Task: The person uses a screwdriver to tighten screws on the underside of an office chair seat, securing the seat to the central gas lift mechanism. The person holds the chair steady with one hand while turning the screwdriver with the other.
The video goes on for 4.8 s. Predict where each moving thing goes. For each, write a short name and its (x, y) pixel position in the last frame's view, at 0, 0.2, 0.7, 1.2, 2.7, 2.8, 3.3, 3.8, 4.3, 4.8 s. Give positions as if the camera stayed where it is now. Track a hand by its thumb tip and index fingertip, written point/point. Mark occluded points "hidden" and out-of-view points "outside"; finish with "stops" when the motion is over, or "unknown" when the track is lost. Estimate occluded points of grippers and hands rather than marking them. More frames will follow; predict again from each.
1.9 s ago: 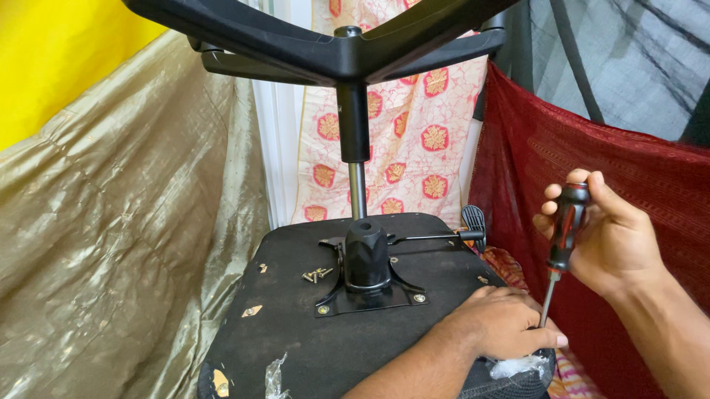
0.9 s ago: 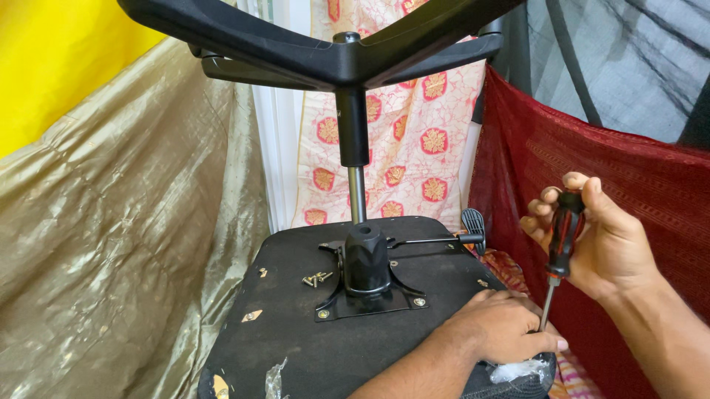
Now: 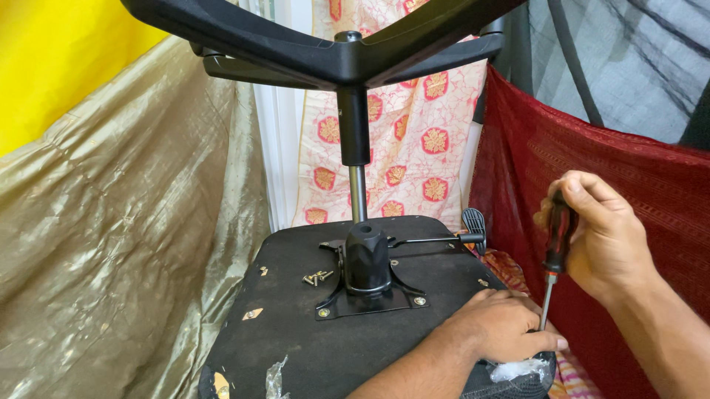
black and red screwdriver: (556, 250) (550, 251) (553, 249) (557, 251) (560, 252) (562, 252) (556, 252) (546, 253) (540, 252) (538, 252)
left hand: (562, 348)/(535, 340) (562, 348)/(536, 341) (561, 347)/(536, 339) (562, 348)/(550, 344) (563, 349)/(547, 344) (563, 349)/(550, 345) (563, 348)/(537, 342) (561, 350)/(539, 343) (559, 348)/(525, 338) (557, 349)/(538, 339)
right hand: (573, 181)/(563, 187) (571, 186)/(558, 182) (568, 183)/(558, 184) (588, 178)/(572, 183) (598, 173)/(579, 189) (600, 173)/(581, 190) (572, 185)/(562, 184) (571, 178)/(554, 182) (539, 194)/(536, 184) (551, 191)/(539, 185)

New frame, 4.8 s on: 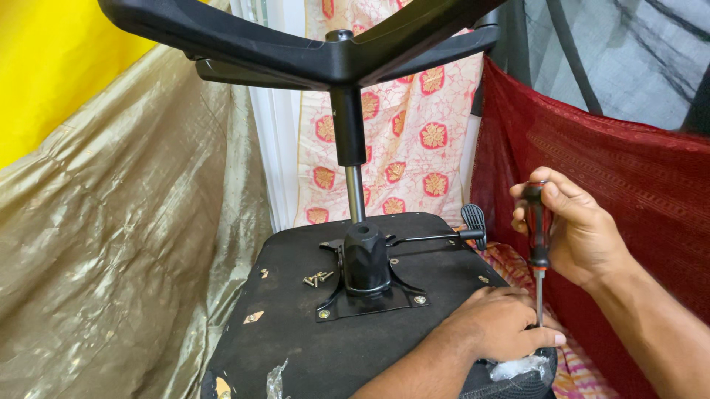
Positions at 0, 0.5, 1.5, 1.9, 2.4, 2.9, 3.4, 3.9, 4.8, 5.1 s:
black and red screwdriver: (538, 247) (525, 249) (447, 228) (445, 233) (440, 233) (439, 229) (434, 229) (440, 226) (431, 225) (434, 224)
left hand: (560, 344)/(541, 335) (560, 340)/(558, 336) (442, 317)/(430, 252) (435, 306)/(430, 254) (427, 299)/(413, 248) (427, 302)/(413, 253) (428, 303)/(418, 260) (428, 299)/(427, 283) stops
right hand: (550, 186)/(538, 179) (520, 205)/(509, 188) (449, 191)/(448, 171) (442, 203)/(445, 177) (428, 207)/(438, 178) (429, 204)/(433, 176) (438, 204)/(429, 173) (437, 190)/(436, 175) (441, 185)/(427, 173) (447, 181)/(433, 172)

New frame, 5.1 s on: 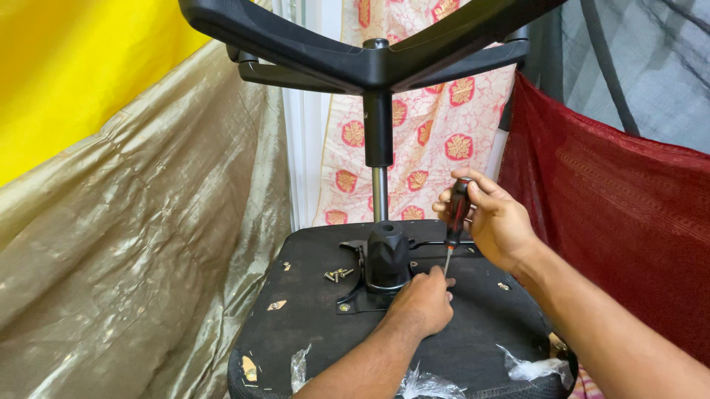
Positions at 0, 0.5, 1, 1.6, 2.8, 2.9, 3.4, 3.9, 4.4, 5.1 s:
black and red screwdriver: (455, 226) (457, 229) (469, 231) (455, 227) (445, 230) (447, 230) (448, 233) (475, 237) (470, 239) (465, 234)
right hand: (470, 186)/(457, 177) (466, 190)/(457, 175) (480, 189)/(477, 180) (452, 192)/(455, 169) (459, 206)/(434, 200) (465, 203)/(437, 200) (465, 205)/(436, 202) (467, 196)/(487, 155) (470, 233)/(480, 184) (466, 212)/(468, 183)

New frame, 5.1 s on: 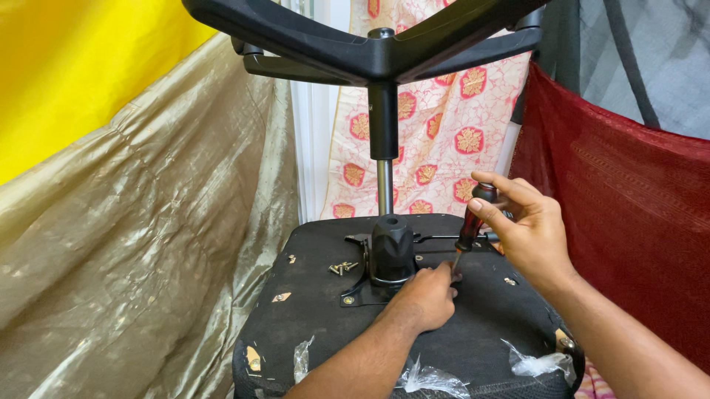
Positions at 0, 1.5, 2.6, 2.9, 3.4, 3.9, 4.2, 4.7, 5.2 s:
right hand: (472, 207)/(474, 178) (495, 196)/(489, 182) (491, 198)/(488, 177) (500, 192)/(488, 172) (482, 199)/(480, 176) (474, 200)/(478, 177) (475, 203)/(474, 176) (487, 200)/(474, 174) (476, 200)/(477, 179)

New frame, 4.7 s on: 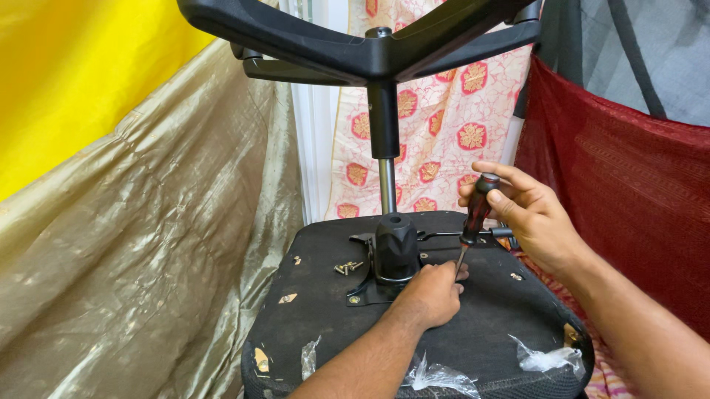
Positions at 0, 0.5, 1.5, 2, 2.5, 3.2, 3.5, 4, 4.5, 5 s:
right hand: (491, 194)/(478, 168) (480, 195)/(481, 174) (485, 192)/(476, 172) (488, 187)/(479, 174) (477, 197)/(471, 176) (488, 192)/(485, 171) (508, 182)/(488, 167) (491, 189)/(487, 172) (492, 189)/(478, 172) (483, 200)/(476, 173)

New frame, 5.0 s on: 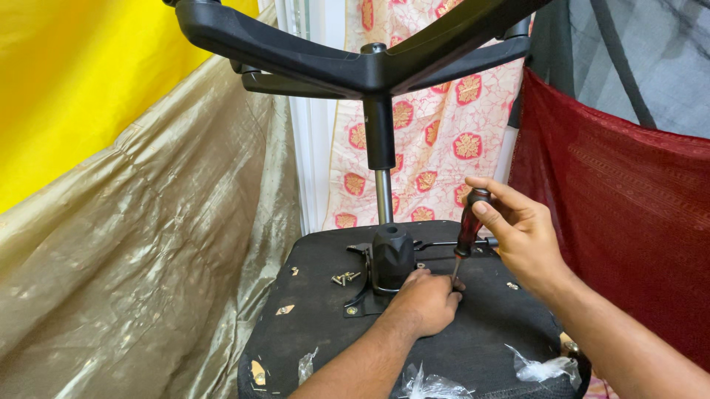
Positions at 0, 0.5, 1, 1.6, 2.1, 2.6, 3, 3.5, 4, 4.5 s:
left hand: (457, 296)/(460, 290) (457, 297)/(459, 291) (456, 296)/(459, 290) (456, 296)/(459, 290) (457, 295)/(460, 290) (457, 298)/(460, 292) (457, 299)/(459, 294) (456, 297)/(458, 289) (455, 296)/(458, 290) (463, 293)/(448, 268)
right hand: (475, 208)/(468, 183) (474, 210)/(479, 185) (479, 209)/(468, 179) (476, 210)/(475, 178) (469, 212)/(478, 178) (478, 211)/(478, 177) (477, 208)/(480, 180) (490, 205)/(487, 172) (479, 211)/(478, 175) (472, 211)/(483, 178)

